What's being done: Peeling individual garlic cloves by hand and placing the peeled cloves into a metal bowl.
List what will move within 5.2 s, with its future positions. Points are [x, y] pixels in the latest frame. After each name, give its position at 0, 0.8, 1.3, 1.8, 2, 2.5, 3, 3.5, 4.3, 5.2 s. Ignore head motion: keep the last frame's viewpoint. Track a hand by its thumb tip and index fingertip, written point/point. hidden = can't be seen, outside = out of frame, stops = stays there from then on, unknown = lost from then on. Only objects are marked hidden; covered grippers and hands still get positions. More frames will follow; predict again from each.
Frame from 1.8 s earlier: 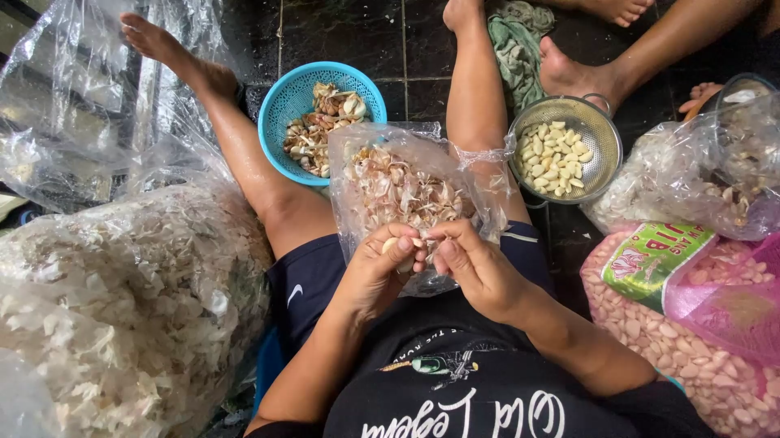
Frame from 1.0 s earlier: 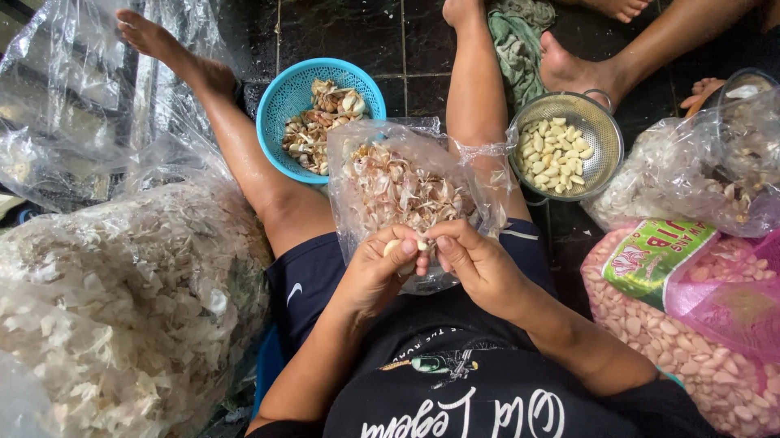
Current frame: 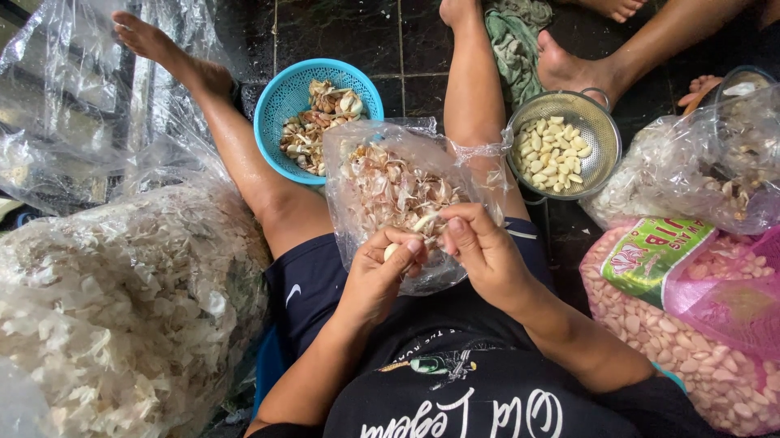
small knife with wooden handle: hidden [431, 228] [454, 226] [482, 225] [496, 224] [533, 193] [622, 146] [430, 240] [427, 245] [423, 244]
small garlic clove: [418, 234] [411, 235] [419, 237] [394, 230] [396, 225] [481, 198] hidden hidden hidden hidden
handful of unpeeled garlic cloves: [391, 252] [384, 251] [387, 254] [376, 245] [386, 247] [410, 252] [406, 239] [412, 245] hidden hidden
left hand: [416, 242]/[418, 236] [419, 245]/[414, 228] [422, 243]/[414, 233] [399, 235]/[398, 229] [390, 230]/[407, 217] [399, 225]/[425, 205] [391, 226]/[415, 196] [404, 239]/[402, 189] [409, 240]/[393, 190] [408, 244]/[391, 190]
right hand: [456, 223]/[436, 216] [452, 226]/[444, 223] [448, 234]/[427, 219] [451, 226]/[431, 218] [469, 237]/[475, 168] [493, 198]/[517, 152] [592, 140]/[631, 109] [414, 249]/[409, 219] [421, 254]/[406, 225] [428, 264]/[405, 227]

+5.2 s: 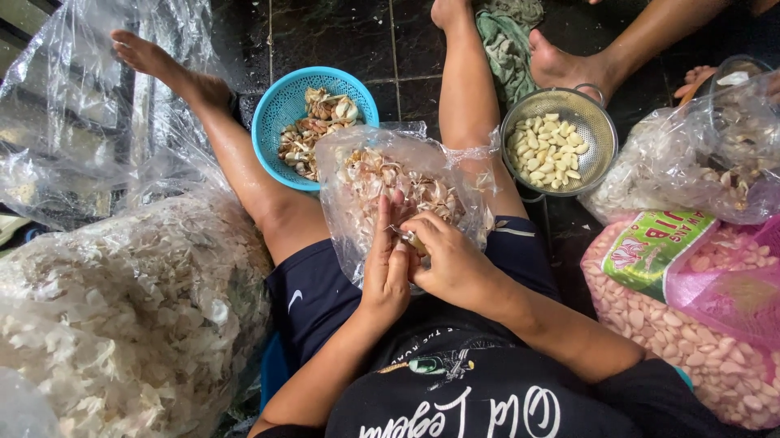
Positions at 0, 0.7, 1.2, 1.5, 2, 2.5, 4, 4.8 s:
small knife with wooden handle: [417, 245] [422, 242] [438, 237] [441, 241] [453, 238] [447, 228] hidden hidden
handful of unpeeled garlic cloves: hidden hidden [403, 257] [407, 253] hidden hidden [380, 259] [374, 252]
left hand: [401, 245]/[382, 192] [402, 247]/[387, 192] [394, 246]/[380, 190] [399, 252]/[381, 191] [399, 245]/[411, 230] [390, 239]/[390, 218] [412, 253]/[410, 241] [398, 238]/[399, 225]
right hand: [424, 264]/[399, 228] [423, 251]/[401, 231] [415, 254]/[408, 222] [409, 266]/[408, 219] [418, 255]/[417, 207] [421, 235]/[420, 228] [431, 241]/[412, 237] [438, 220]/[424, 215]

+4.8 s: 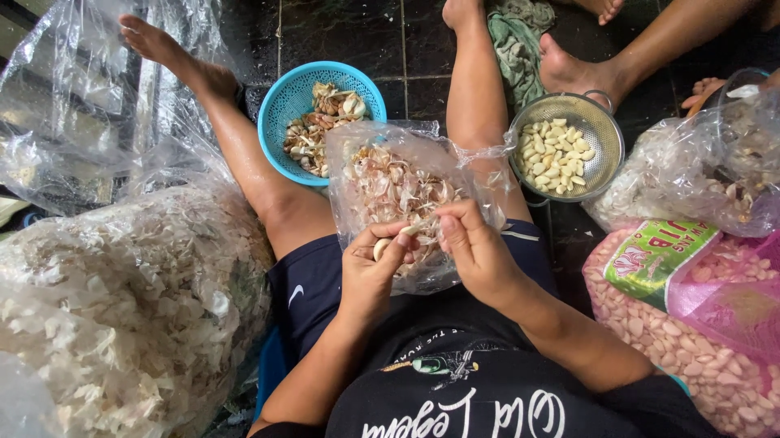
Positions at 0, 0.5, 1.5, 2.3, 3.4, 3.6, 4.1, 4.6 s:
small knife with wooden handle: hidden hidden hidden hidden [454, 258] [471, 241] [464, 242] [519, 208]
small garlic clove: [409, 230] [410, 230] [410, 231] [430, 236] [426, 241] [418, 248] [419, 245] [422, 242]
left hand: [407, 236]/[407, 223] [410, 239]/[402, 229] [413, 236]/[413, 218] [418, 251]/[403, 210] [417, 251]/[403, 213] [417, 254]/[404, 216] [422, 254]/[400, 207] [419, 250]/[393, 205]
right hand: [447, 219]/[433, 214] [432, 229]/[417, 225] [421, 237]/[410, 224] [447, 217]/[428, 216] [450, 227]/[433, 229] [469, 204]/[450, 200] [423, 256]/[428, 205] [427, 246]/[425, 213]

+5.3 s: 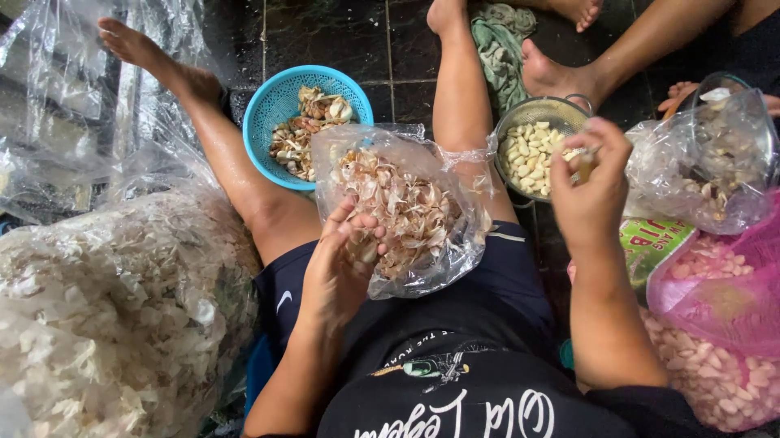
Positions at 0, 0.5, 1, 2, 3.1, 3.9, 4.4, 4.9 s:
small knife with wooden handle: [583, 164] hidden hidden [437, 238] hidden hidden hidden hidden
garlic clove: hidden [389, 244] [386, 251] [411, 235] [401, 238] [402, 239] [402, 248] [403, 255]
handful of unpeeled garlic cloves: [363, 248] [372, 241] [376, 245] [384, 252] [369, 258] stops
left hand: [343, 222]/[354, 198] [370, 239]/[364, 199] [398, 264]/[389, 204] [413, 248]/[407, 222] [395, 245]/[396, 240] [398, 245]/[400, 228] [393, 247]/[399, 234] [392, 254]/[401, 246]
right hand: [562, 154]/[595, 123] [401, 262]/[400, 224] [406, 270]/[391, 238] [418, 238]/[415, 226] [419, 239]/[398, 221] [433, 232]/[417, 242] [424, 254]/[407, 240] [438, 233]/[419, 225]

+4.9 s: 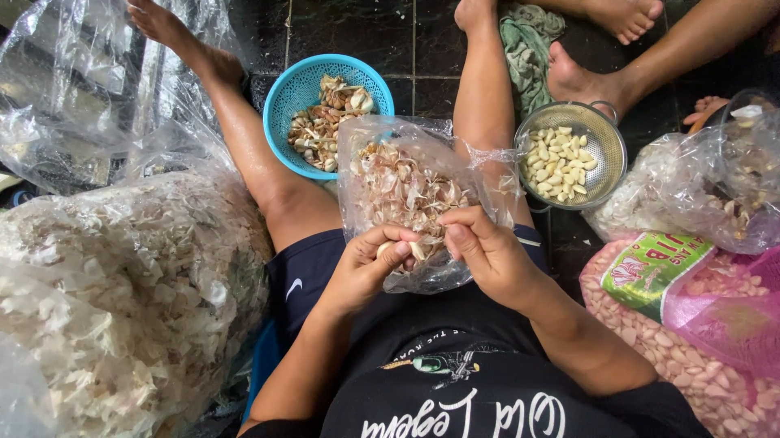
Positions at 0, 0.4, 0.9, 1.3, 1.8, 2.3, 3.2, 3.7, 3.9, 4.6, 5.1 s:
small knife with wooden handle: hidden hidden hidden hidden hidden hidden hidden hidden hidden [456, 199] [463, 233]
garlic clove: [417, 249] [409, 246] [419, 241] [409, 238] [407, 236] [412, 242] [412, 241] [416, 239] [413, 235] [412, 238] [420, 245]
left hand: [405, 247]/[415, 240] [415, 255]/[404, 207] [420, 255]/[404, 201] [405, 246]/[403, 222] [411, 248]/[401, 225] [413, 255]/[408, 227] [422, 256]/[408, 230] [419, 253]/[409, 228] [419, 253]/[401, 213] [412, 247]/[411, 220] [414, 253]/[412, 238]
right hand: [455, 230]/[436, 220] [441, 254]/[421, 228] [438, 229]/[421, 221] [453, 228]/[447, 231] [439, 249]/[421, 233] [452, 233]/[433, 220] [437, 253]/[422, 236] [440, 236]/[421, 227] [435, 244]/[416, 234] [478, 205]/[466, 186] [429, 244]/[441, 163]

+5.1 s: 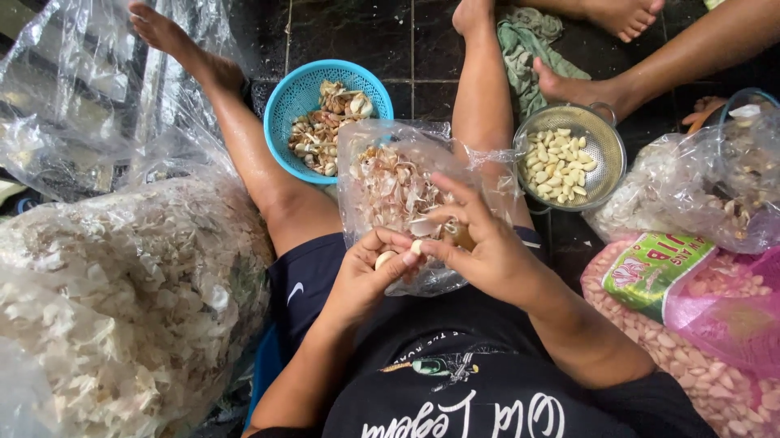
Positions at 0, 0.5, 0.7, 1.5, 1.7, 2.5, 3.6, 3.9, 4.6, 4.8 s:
small knife with wooden handle: [461, 235] [484, 245] [570, 207] hidden hidden [445, 248] hidden hidden hidden hidden
garlic clove: [418, 247] [448, 248] [524, 195] hidden hidden hidden hidden hidden hidden hidden
plump garlic clove: hidden hidden hidden [387, 231] [383, 234] [405, 245] [422, 238] [420, 243] stops
left hand: [413, 256]/[410, 240] [436, 262]/[433, 249] [406, 235]/[417, 217] [393, 241]/[397, 197] [391, 251]/[391, 198] [408, 251]/[423, 207] [423, 248]/[420, 234] [427, 254]/[418, 240] [430, 257]/[414, 252] [428, 257]/[413, 251]
right hand: [427, 246]/[438, 165] [437, 255]/[444, 196] [521, 201]/[564, 153] [404, 257]/[401, 229] [405, 260]/[396, 232] [428, 263]/[425, 238] [433, 243]/[414, 218] [441, 245]/[421, 227] [432, 243]/[428, 243] [433, 239]/[428, 242]

